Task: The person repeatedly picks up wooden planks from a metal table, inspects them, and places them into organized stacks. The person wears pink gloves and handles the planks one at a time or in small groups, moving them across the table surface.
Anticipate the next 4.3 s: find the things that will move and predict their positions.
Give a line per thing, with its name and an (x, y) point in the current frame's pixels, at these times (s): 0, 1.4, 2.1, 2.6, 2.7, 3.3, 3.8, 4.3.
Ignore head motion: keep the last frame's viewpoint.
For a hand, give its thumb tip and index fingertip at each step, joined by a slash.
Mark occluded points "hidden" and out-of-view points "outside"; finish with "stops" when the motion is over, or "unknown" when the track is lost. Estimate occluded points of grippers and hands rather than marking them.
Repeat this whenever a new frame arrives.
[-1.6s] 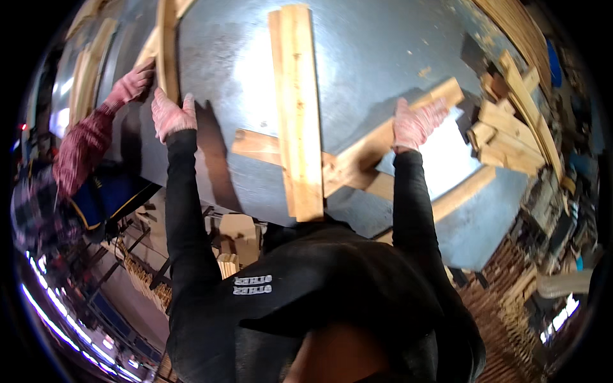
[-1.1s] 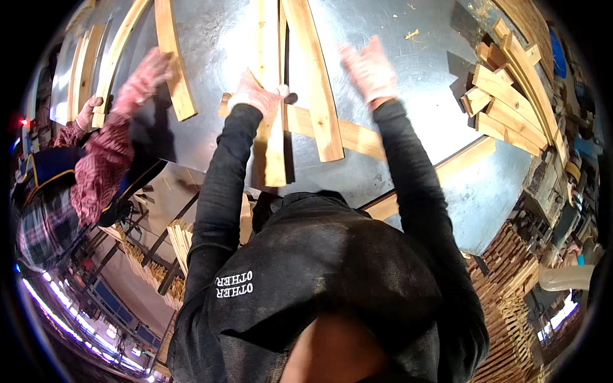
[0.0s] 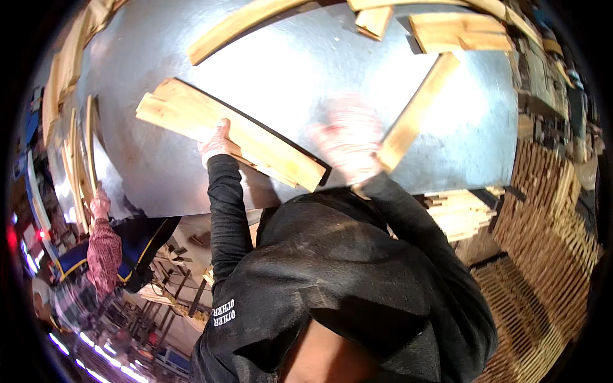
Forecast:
stack of wooden planks: (230, 132) (154, 152) (154, 152) (154, 152) (154, 152) (154, 152) hidden hidden
wooden plank: (244, 24) (247, 7) (297, 10) (260, 40) (262, 83) (217, 93) (203, 109) (134, 120)
wooden plank: (417, 110) (120, 138) (85, 129) hidden hidden hidden hidden hidden
wooden plank with dark knot: hidden (355, 51) (355, 51) (355, 51) (355, 36) outside outside (282, 93)
left hand: (224, 122)/(210, 127) (148, 174)/(138, 181) (246, 120)/(247, 111) (264, 111)/(238, 94) (259, 109)/(247, 96) (210, 148)/(193, 143) (204, 171)/(172, 165) (249, 120)/(229, 108)
right hand: (319, 136)/(339, 116) (307, 10)/outside (325, 0)/outside (274, 34)/(269, 6) (311, 24)/outside (256, 12)/outside outside (247, 42)/(241, 52)

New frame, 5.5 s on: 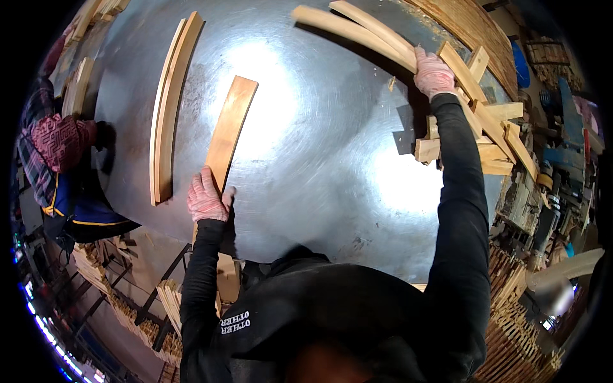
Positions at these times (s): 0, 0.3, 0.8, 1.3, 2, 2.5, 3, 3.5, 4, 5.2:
wooden plank: (228, 134) (261, 159) (271, 135) (171, 109) (166, 113) stops
wooden plank: (359, 36) (361, 97) (295, 185) (295, 185) (287, 152) (283, 165) (286, 147) (279, 130) (246, 143) (268, 142)
wooden plank with knot: (383, 31) (380, 99) (353, 131) (384, 93) (376, 117) (363, 137) (340, 149) (294, 124) (256, 133) (280, 147)
wooden plank: hidden hidden hidden (426, 92) (357, 82) (265, 122) (181, 105) stops
wooden plank: hidden hidden hidden hidden hidden hidden (490, 121) (426, 94) (355, 112) (395, 176)
left hand: (228, 189)/(204, 166) (255, 176)/(251, 162) (278, 184)/(271, 172) (167, 170)/(141, 156) (293, 203)/(269, 174) (257, 169)/(249, 166) (273, 221)/(263, 186) (285, 211)/(258, 188) (267, 190)/(241, 172) (280, 192)/(248, 162)
right hand: (419, 72)/(419, 50) (393, 119)/(380, 102) (347, 133)/(351, 123) (393, 133)/(408, 106) (370, 106)/(355, 110) (360, 127)/(355, 133) (328, 154)/(335, 141) (427, 111)/(431, 81) (368, 136)/(370, 130) (399, 204)/(392, 180)

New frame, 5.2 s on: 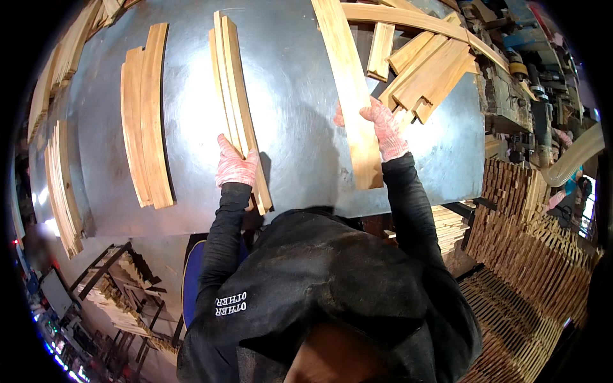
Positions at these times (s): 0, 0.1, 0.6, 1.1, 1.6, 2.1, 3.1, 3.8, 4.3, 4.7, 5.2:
wooden plank: (228, 110) (231, 117) (234, 109) (234, 109) (234, 109) (234, 109) (217, 130) (252, 134) hidden hidden hidden
wooden plank with knot: (239, 110) (243, 117) (242, 104) (242, 104) (242, 104) (242, 104) (224, 129) (258, 136) (246, 131) (235, 128) (235, 128)
wooden plank: (350, 91) (344, 96) (287, 80) (166, 119) (158, 102) (158, 102) (158, 102) hidden hidden hidden hidden
wooden plank: (402, 17) (402, 17) (402, 17) (319, 42) (321, 103) (317, 92) (232, 127) (245, 148) hidden hidden hidden
wooden plank: hidden hidden hidden hidden (319, 16) (315, 17) (330, 53) (276, 112) (213, 131) (156, 157) (143, 154)
wooden plank: hidden hidden hidden hidden hidden hidden (284, 146) (284, 146) (284, 146) (298, 101) (321, 110)
left hand: (255, 152)/(218, 136) (256, 159)/(218, 142) (292, 139)/(292, 129) (184, 167)/(180, 163) (179, 160)/(153, 156) (300, 182)/(292, 166) (252, 168)/(203, 158) (257, 158)/(245, 151) (210, 171)/(220, 164) (178, 187)/(166, 184) (268, 161)/(221, 145)
right hand: (363, 111)/(349, 96) (358, 109)/(336, 93) (331, 56)/(351, 43) (324, 42)/(336, 40) (333, 107)/(334, 97) (353, 31)/outside (349, 39)/(318, 60) (283, 129)/(281, 124) (218, 162)/(226, 125) (275, 97)/(278, 70) (334, 122)/(336, 102)

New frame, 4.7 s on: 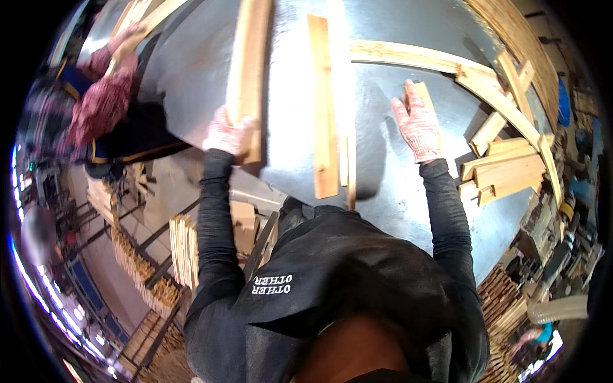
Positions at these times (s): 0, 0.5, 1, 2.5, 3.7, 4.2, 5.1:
wooden plank with knot: (345, 105) (345, 105) (317, 100) (283, 71) hidden hidden hidden
wooden plank: (249, 77) (242, 65) (242, 65) hidden hidden hidden hidden
wooden plank: (429, 129) (424, 142) (421, 115) (454, 154) (391, 134) (313, 104) (347, 99)
wooden plank: (421, 56) (421, 56) (421, 56) (444, 86) (366, 120) (302, 95) (319, 99)
left hand: (250, 117)/(239, 106) (349, 151)/(320, 109) (327, 145)/(287, 121) (384, 109)/(379, 80) (357, 151)/(340, 136) (287, 144)/(267, 127) (489, 179)/(482, 156)
right hand: (394, 104)/(410, 85) (421, 157)/(431, 141) (457, 57)/(427, 47) (446, 187)/(463, 185) (375, 172)/(393, 152) (467, 194)/(473, 193) (498, 193)/(497, 185)

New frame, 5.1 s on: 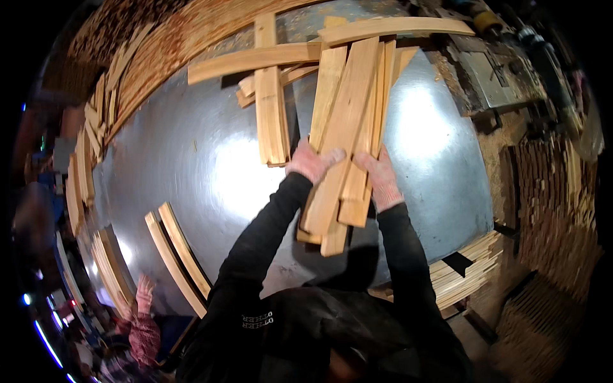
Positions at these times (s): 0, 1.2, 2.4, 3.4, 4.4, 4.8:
bundle of wooden planks: (347, 139) (248, 212) (278, 200) (274, 190) stops
reddish wooden plank: (345, 134) (232, 241) (191, 239) (175, 259) (175, 259) (158, 264)
wooden plank: hidden (206, 222) (221, 238) (243, 247) (213, 242) (188, 251)
yellowish wooden plank: hidden hidden hidden (219, 217) (243, 223) (218, 223)
left hand: (336, 156)/(317, 141) (237, 254)/(220, 237) (202, 256)/(199, 247) (232, 255)/(232, 242) (202, 250)/(202, 247) (170, 279)/(166, 281)
right hand: (358, 155)/(364, 140) (247, 270)/(249, 238) (300, 215)/(332, 181) (237, 262)/(251, 239) (262, 269)/(274, 246) (245, 278)/(254, 262)

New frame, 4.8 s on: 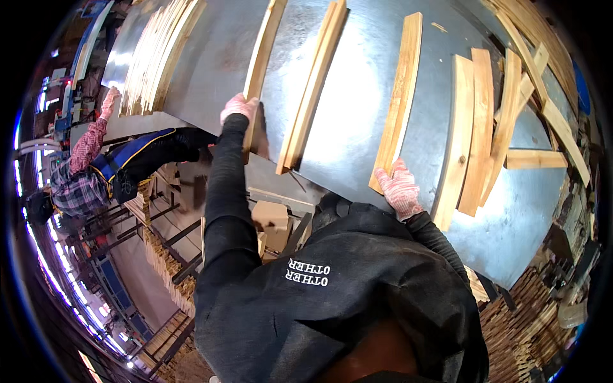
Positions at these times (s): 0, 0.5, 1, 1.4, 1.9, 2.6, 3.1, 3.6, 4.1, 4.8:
bundle of wooden planks: (474, 134) (474, 134) (469, 143) (451, 132) (444, 136) (290, 31) (273, 45) (256, 7) stops
wooden plank: (311, 86) (319, 74) (325, 74) stops
yellowish wooden plank: (399, 101) (329, 79) (349, 83) (349, 83) (349, 83) (349, 83) (349, 83) (349, 83) (349, 83) hidden
pair of wooden planks: hidden hidden hidden hidden (523, 115) (526, 88) (512, 110) (492, 134) (462, 122) (409, 81)
wooden plank: hidden hidden hidden hidden hidden (522, 132) (522, 132) (522, 132) (522, 132) (583, 119)
left hand: (257, 94)/(244, 92) (323, 115)/(297, 86) (434, 169)/(433, 161) (421, 155)/(415, 147) (433, 157)/(425, 153) (300, 85)/(275, 72) (266, 94)/(235, 74) (454, 147)/(452, 138) (432, 164)/(420, 147) (384, 143)/(364, 123)
right hand: (380, 170)/(397, 163) (375, 146)/(400, 124) (465, 150)/(494, 148) (456, 164)/(466, 160) (448, 178)/(474, 168) (493, 110)/(519, 113) (479, 142)/(507, 139) (467, 172)/(461, 154) (427, 185)/(436, 171) (572, 110)/(573, 82)

